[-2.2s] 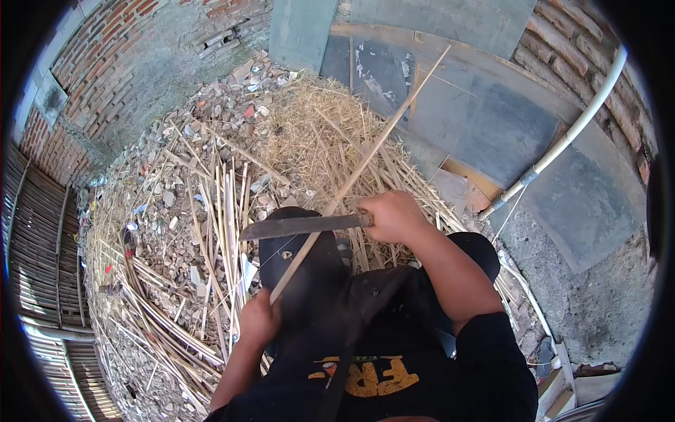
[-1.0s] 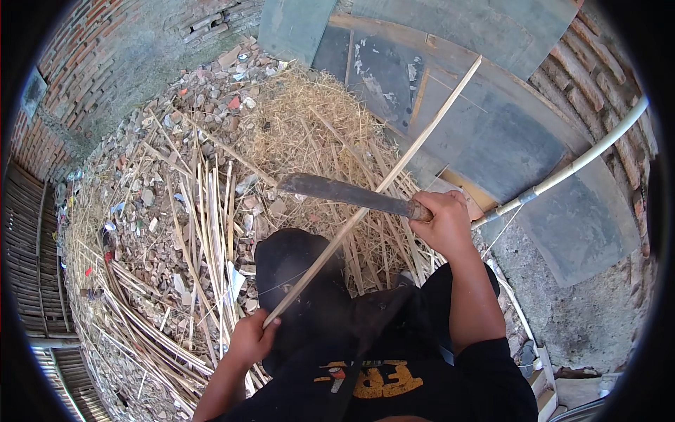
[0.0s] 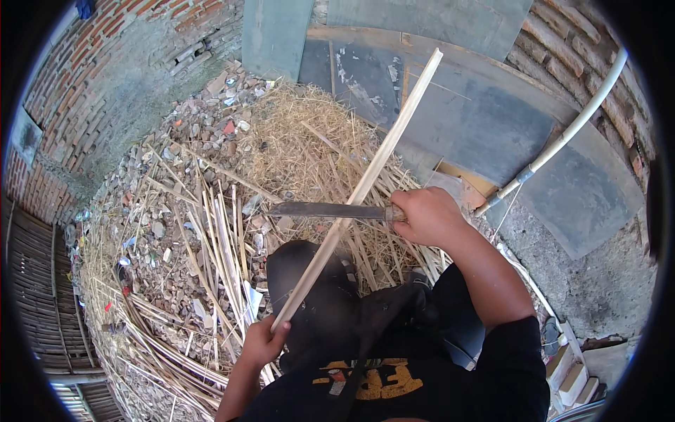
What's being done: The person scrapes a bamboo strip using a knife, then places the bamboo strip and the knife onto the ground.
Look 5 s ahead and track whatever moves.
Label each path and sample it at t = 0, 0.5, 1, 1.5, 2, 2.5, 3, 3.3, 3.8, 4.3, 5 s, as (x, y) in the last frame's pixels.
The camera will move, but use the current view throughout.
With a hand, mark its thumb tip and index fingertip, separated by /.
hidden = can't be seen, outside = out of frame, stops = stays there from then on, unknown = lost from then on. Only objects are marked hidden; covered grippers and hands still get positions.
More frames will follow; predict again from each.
long knife: (337, 211) (330, 213) (326, 234) (322, 222) (322, 213) (329, 183) (321, 241) (320, 237) (325, 217) (319, 211) (324, 199)
long pale bamboo strip: (361, 192) (345, 187) (344, 186) (352, 184) (345, 179) (344, 177) (364, 195) (356, 187) (348, 185) (339, 179) (352, 180)
left hand: (290, 324)/(280, 331) (287, 333)/(267, 335) (301, 333)/(283, 345) (301, 319)/(284, 325) (298, 316)/(283, 324) (292, 319)/(280, 328) (297, 322)/(281, 332) stops
right hand: (400, 223)/(403, 207) (394, 220)/(395, 210) (392, 230)/(389, 221) (385, 220)/(382, 208) (381, 221)/(383, 212) (388, 200)/(388, 192) (386, 229)/(381, 220) (386, 231)/(384, 222) (391, 218)/(388, 205) (385, 219)/(379, 203) (388, 210)/(383, 196)

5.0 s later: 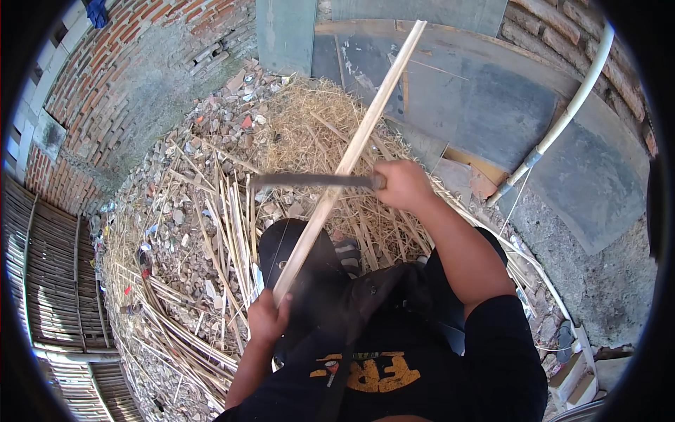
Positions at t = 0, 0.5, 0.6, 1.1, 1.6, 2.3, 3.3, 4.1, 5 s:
long knife: (317, 180) (316, 216) (323, 194) (322, 185) (315, 211) (346, 136) (321, 194) (350, 139) (336, 164)
long pale bamboo strip: (347, 164) (349, 172) (354, 170) (352, 165) (348, 166) (345, 170) (356, 177) (348, 171) (347, 171)
right hand: (380, 192)/(376, 179) (381, 206)/(380, 197) (387, 197)/(384, 188) (382, 193)/(383, 185) (382, 204)/(379, 194) (393, 175)/(392, 166) (386, 199)/(384, 193) (399, 173)/(397, 164) (393, 187)/(394, 172)

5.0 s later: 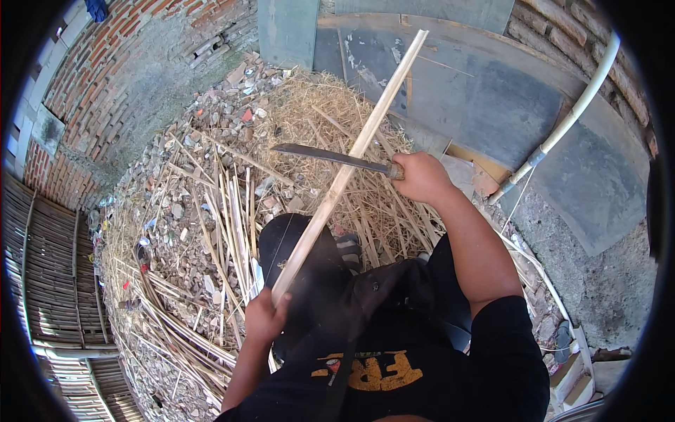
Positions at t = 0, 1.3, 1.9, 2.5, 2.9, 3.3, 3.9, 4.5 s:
long knife: (337, 158) (335, 158) (325, 180) (321, 168) (321, 177) (316, 198) (313, 203) (327, 183)
right hand: (396, 183)/(396, 167) (393, 184)/(394, 168) (392, 195)/(388, 184) (385, 192)/(382, 183) (381, 193)/(383, 189) (380, 202)/(377, 197) (378, 205)/(376, 196) (395, 195)/(387, 184)

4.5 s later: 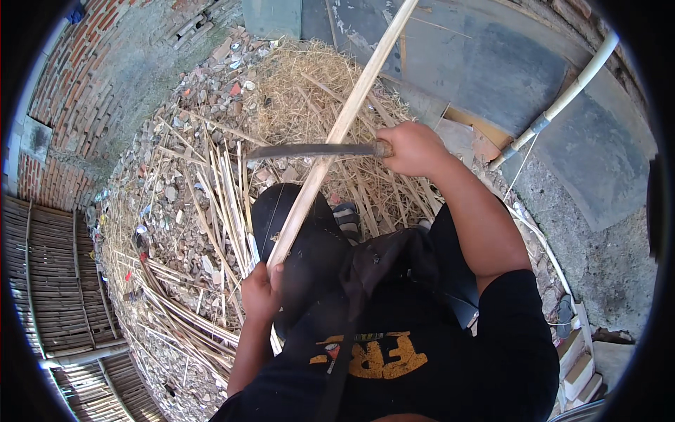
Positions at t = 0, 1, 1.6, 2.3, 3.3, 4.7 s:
long knife: (319, 150) (329, 115) (321, 151) (341, 119) (405, 52) (391, 63)
long pale bamboo strip: (341, 129) (335, 126) (365, 136) (311, 125) (262, 211) (239, 151)
left hand: (280, 263)/(267, 281) (274, 261)/(266, 279) (281, 267)/(267, 280) (259, 277)/(257, 292) (237, 301)/(234, 315) (207, 269)/(206, 287)
right hand: (392, 160)/(383, 149) (387, 145)/(386, 134) (394, 165)/(395, 154) (406, 140)/(403, 124) (430, 104)/(439, 100) (421, 111)/(430, 103)

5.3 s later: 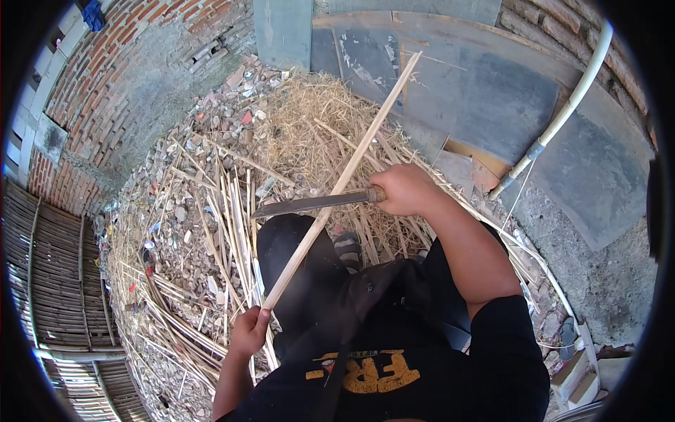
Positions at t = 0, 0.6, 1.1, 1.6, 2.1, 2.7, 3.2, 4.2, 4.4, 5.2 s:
long knife: (319, 202) (329, 166) (322, 190) (311, 218) (314, 209) (313, 211) (313, 197) (315, 167) (307, 215) (322, 183)
long pale bamboo strip: (341, 184) (343, 173) (348, 174) (345, 177) (340, 171) (344, 176) (338, 166) (327, 163) (333, 165) (335, 167)
left hand: (267, 309)/(263, 325) (275, 309)/(271, 322) (276, 306)/(268, 319) (277, 305)/(266, 317) (276, 302)/(266, 314) (276, 303)/(262, 315) stops
right hand: (383, 203)/(383, 191) (384, 192)/(385, 185) (390, 192)/(390, 186) (379, 201)/(379, 191) (383, 200)/(379, 193) (379, 204)/(380, 196) (377, 202)/(374, 192) (378, 189)/(377, 182) (375, 200)/(373, 195) (388, 190)/(382, 177)

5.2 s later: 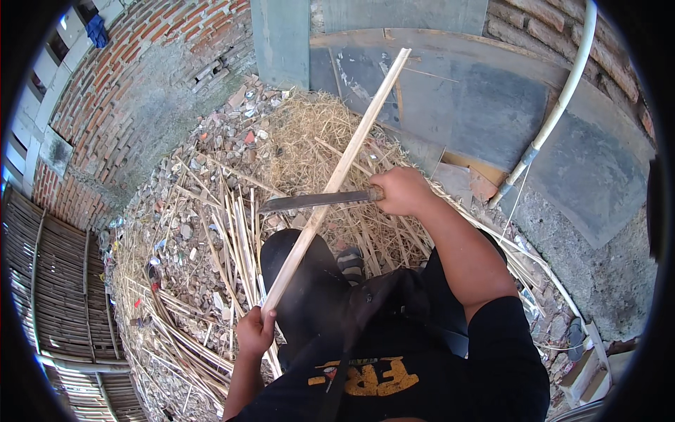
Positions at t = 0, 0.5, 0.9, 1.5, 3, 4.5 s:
long knife: (322, 198) (330, 168) (328, 172) (324, 179) (327, 185) (323, 200)
long pale bamboo strip: (334, 183) (338, 198) (344, 221) (339, 177) (349, 185) (342, 189)
left hand: (273, 310)/(263, 323) (264, 322)/(254, 331) (262, 315)/(251, 306) (272, 313)/(265, 305) (283, 309)/(271, 319) (285, 308)/(273, 318)
right hand: (385, 203)/(379, 191) (380, 192)/(384, 178) (375, 195)/(379, 181) (375, 201)/(383, 187) (383, 199)/(382, 181) (382, 208)/(379, 194)

